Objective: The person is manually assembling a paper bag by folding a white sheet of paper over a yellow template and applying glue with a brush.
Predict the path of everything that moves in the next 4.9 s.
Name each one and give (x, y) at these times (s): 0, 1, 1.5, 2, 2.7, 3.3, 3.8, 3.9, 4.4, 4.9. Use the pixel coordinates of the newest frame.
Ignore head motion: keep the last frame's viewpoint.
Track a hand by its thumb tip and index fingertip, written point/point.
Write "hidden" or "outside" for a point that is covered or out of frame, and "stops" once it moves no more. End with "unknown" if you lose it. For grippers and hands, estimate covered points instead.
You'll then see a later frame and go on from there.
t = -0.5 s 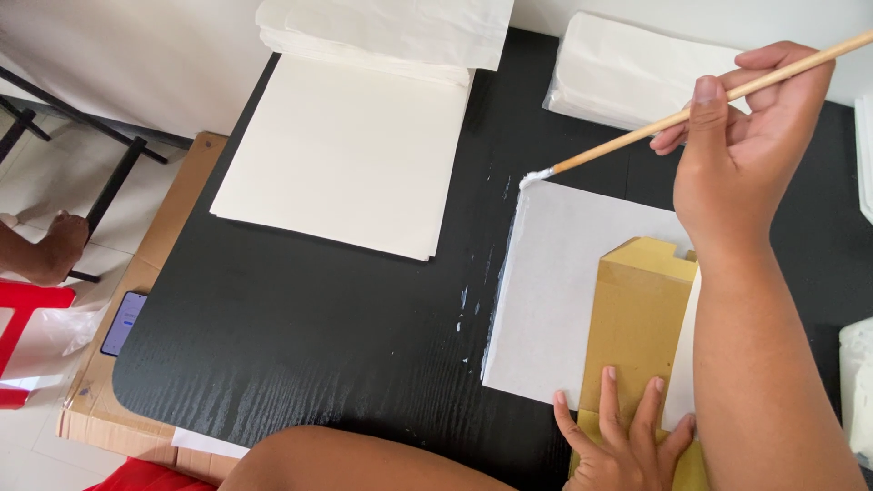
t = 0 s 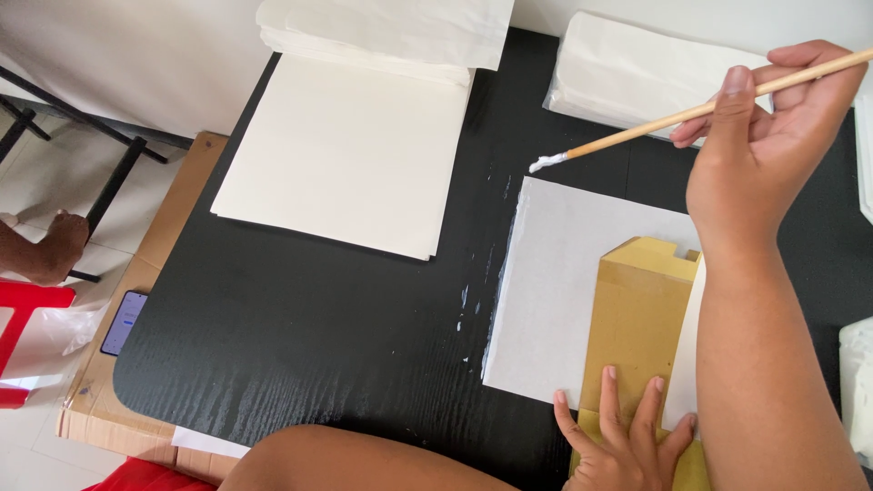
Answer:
wooden glue brush: (700, 110) outside outside stops
white paper sheet with folded flap: (687, 331) (687, 331) (687, 331) (687, 331) (708, 303) (692, 300) stops
left hand: (649, 439)/(699, 409) outside/(705, 421) outside/(699, 425) outside/(699, 421) (782, 436)/(818, 400) (770, 422)/(791, 363) (765, 424)/(785, 359) stops

